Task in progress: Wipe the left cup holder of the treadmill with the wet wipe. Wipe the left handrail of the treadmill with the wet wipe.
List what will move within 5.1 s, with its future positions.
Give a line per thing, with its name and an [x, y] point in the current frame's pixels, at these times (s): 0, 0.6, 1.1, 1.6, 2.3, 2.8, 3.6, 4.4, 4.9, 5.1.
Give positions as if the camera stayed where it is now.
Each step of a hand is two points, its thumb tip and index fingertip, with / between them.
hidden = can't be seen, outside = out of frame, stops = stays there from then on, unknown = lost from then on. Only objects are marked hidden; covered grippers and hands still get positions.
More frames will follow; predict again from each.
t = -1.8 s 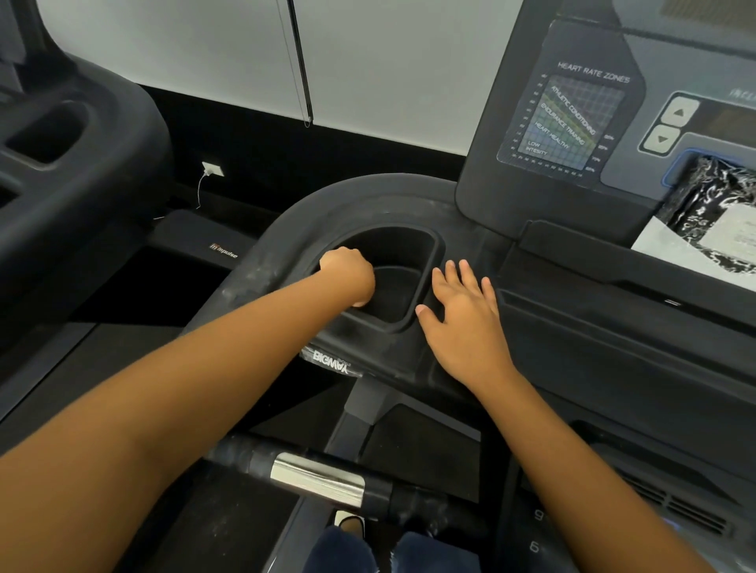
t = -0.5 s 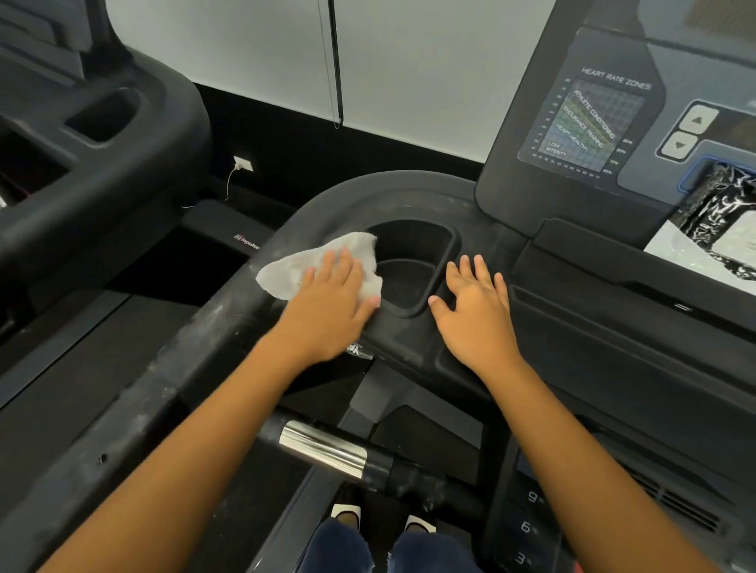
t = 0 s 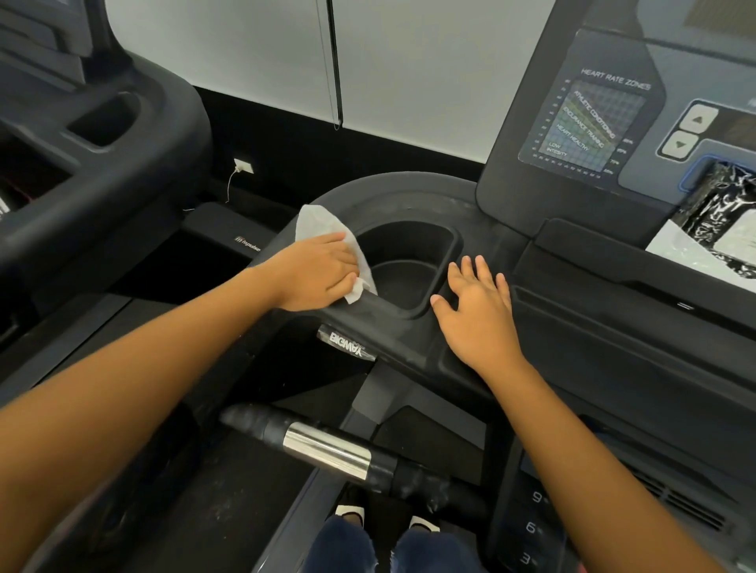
white wet wipe: [333, 246] [316, 275] [335, 289] [391, 320] [406, 332] [358, 346] [308, 238] [278, 251] [303, 253] [319, 233]
left hand: [353, 270]/[342, 284] [367, 279]/[348, 294] [376, 306]/[367, 306] [426, 356]/[408, 302] [435, 340]/[385, 325] [399, 317]/[366, 303] [338, 246]/[313, 220] [216, 288]/[232, 297] [200, 289]/[219, 305] [202, 286]/[218, 307]
right hand: [438, 289]/[455, 255] [439, 291]/[454, 256] [438, 291]/[455, 256] [444, 292]/[454, 257] [438, 294]/[455, 256] [436, 294]/[454, 258] [373, 260]/[382, 225] [229, 279]/[248, 248] [260, 267]/[290, 224] [251, 247]/[309, 221]

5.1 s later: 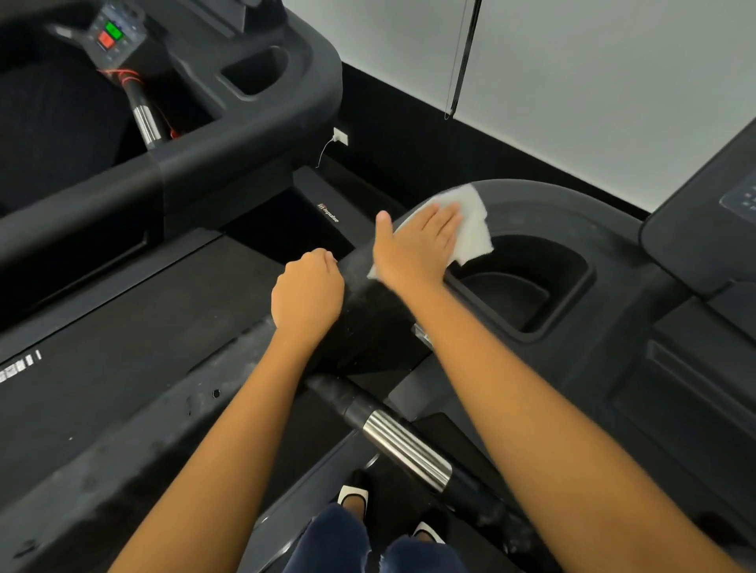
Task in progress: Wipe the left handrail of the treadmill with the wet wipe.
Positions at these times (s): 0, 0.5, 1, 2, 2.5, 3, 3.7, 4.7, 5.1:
white wet wipe: [443, 229] [411, 257] [381, 243] [341, 267] [336, 333] [329, 345] [398, 252] [303, 305] [337, 323]
left hand: [322, 253]/[327, 276] [316, 253]/[334, 257] [294, 283]/[293, 312] [239, 322]/[251, 335] [248, 316]/[244, 344] [233, 339]/[240, 344] [193, 388]/[189, 366] [156, 373]/[160, 413] [158, 376]/[163, 414]
right hand: [375, 227]/[434, 213] [374, 242]/[428, 226] [324, 266]/[338, 265] [283, 294]/[298, 301] [270, 329]/[343, 305] [308, 317]/[360, 322] [350, 257]/[359, 262] [250, 315]/[267, 326] [282, 321]/[330, 279]

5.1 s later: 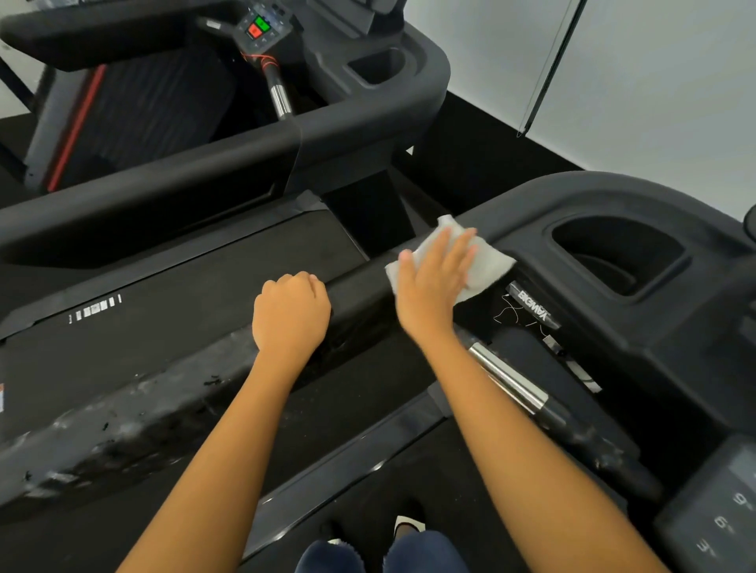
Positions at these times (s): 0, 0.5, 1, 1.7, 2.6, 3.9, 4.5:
white wet wipe: [454, 262] [443, 268] [415, 262] [417, 259] [455, 280] [469, 349] [468, 353]
left hand: [307, 279]/[307, 310] [305, 279]/[306, 310] [299, 283]/[307, 311] [304, 278]/[308, 308] [343, 253]/[354, 254] [402, 274]/[400, 244] [402, 277]/[398, 243]
right hand: [410, 252]/[452, 225] [391, 257]/[417, 241] [365, 266]/[366, 257] [352, 279]/[356, 263] [460, 252]/[473, 272] [431, 342]/[449, 319] [426, 336]/[448, 314]

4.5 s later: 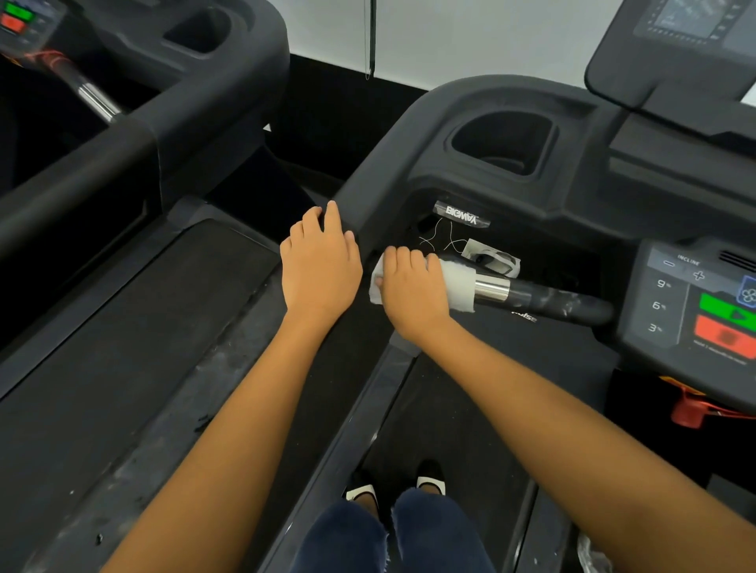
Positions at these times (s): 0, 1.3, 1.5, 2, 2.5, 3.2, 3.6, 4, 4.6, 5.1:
white wet wipe: [428, 281] [406, 275] [397, 278] [479, 274] [534, 283] [536, 279] [559, 285] [509, 281] [515, 299] [491, 292]
left hand: [344, 234]/[324, 204] [350, 238]/[322, 205] [351, 237]/[323, 203] [395, 265]/[395, 234] [425, 270]/[422, 252] [481, 266]/[471, 274] [475, 264]/[461, 279] [439, 261]/[441, 258] [422, 254]/[430, 249] [420, 257]/[426, 253]
right hand: [384, 284]/[395, 255] [388, 285]/[411, 257] [364, 272]/[386, 256] [458, 264]/[468, 281] [527, 285]/[531, 297] [539, 285]/[541, 298] [538, 314]/[552, 297] [479, 276]/[486, 283] [529, 308]/[512, 298] [501, 297]/[492, 297]

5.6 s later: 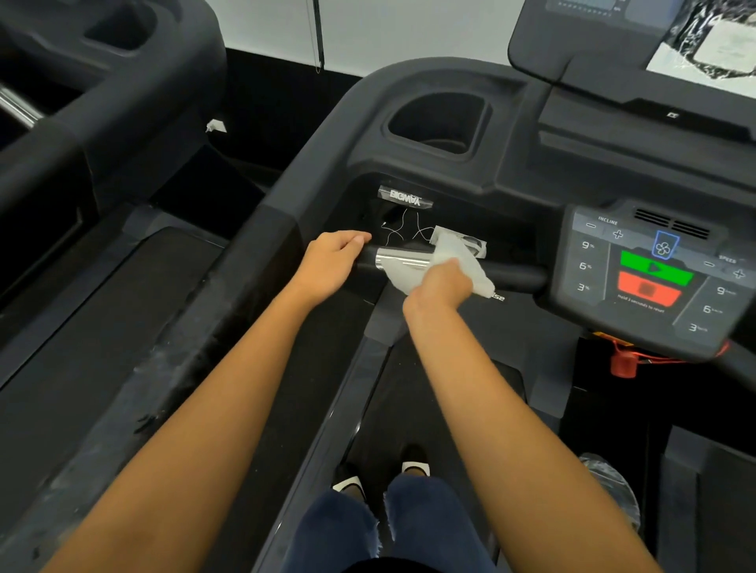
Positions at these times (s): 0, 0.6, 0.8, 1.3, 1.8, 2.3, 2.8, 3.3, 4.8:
white wet wipe: [439, 266] [433, 261] [371, 256] [359, 257] [352, 262] [301, 273] [235, 261] [259, 249] [184, 346]
left hand: [358, 236]/[369, 232] [350, 253]/[360, 235] [298, 258]/[315, 225] [233, 252]/[225, 224] [234, 236]/[229, 219] [222, 237]/[224, 217] [173, 293]/[186, 325] [161, 309]/[185, 340] [80, 420]/[113, 444]
right hand: [444, 262]/[442, 269] [407, 259]/[419, 247] [331, 256]/[339, 246] [327, 264]/[330, 237] [324, 277]/[326, 243] [321, 265]/[312, 243] [206, 285]/[195, 273] [226, 266]/[224, 251] [168, 346]/[169, 344]

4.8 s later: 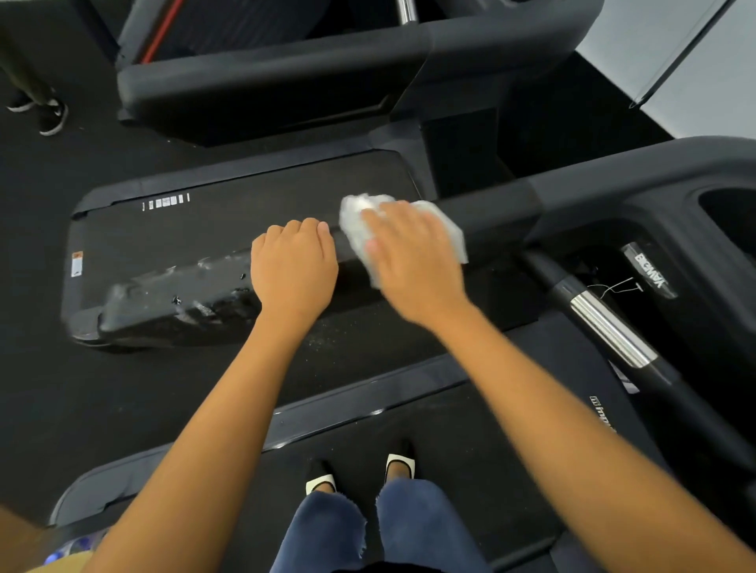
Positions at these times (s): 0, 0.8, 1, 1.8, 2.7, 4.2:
white wet wipe: [397, 234] [480, 209] [415, 222] [510, 201] [472, 196] [496, 267]
left hand: [312, 226]/[311, 256] [313, 222]/[312, 249] [316, 223]/[314, 249] [311, 223]/[312, 251] [311, 224]/[310, 246] [327, 221]/[320, 253]
right hand: [392, 224]/[388, 224] [419, 198]/[420, 212] [366, 210]/[379, 236] [465, 191]/[461, 207] [454, 202]/[450, 195] [503, 255]/[483, 259]

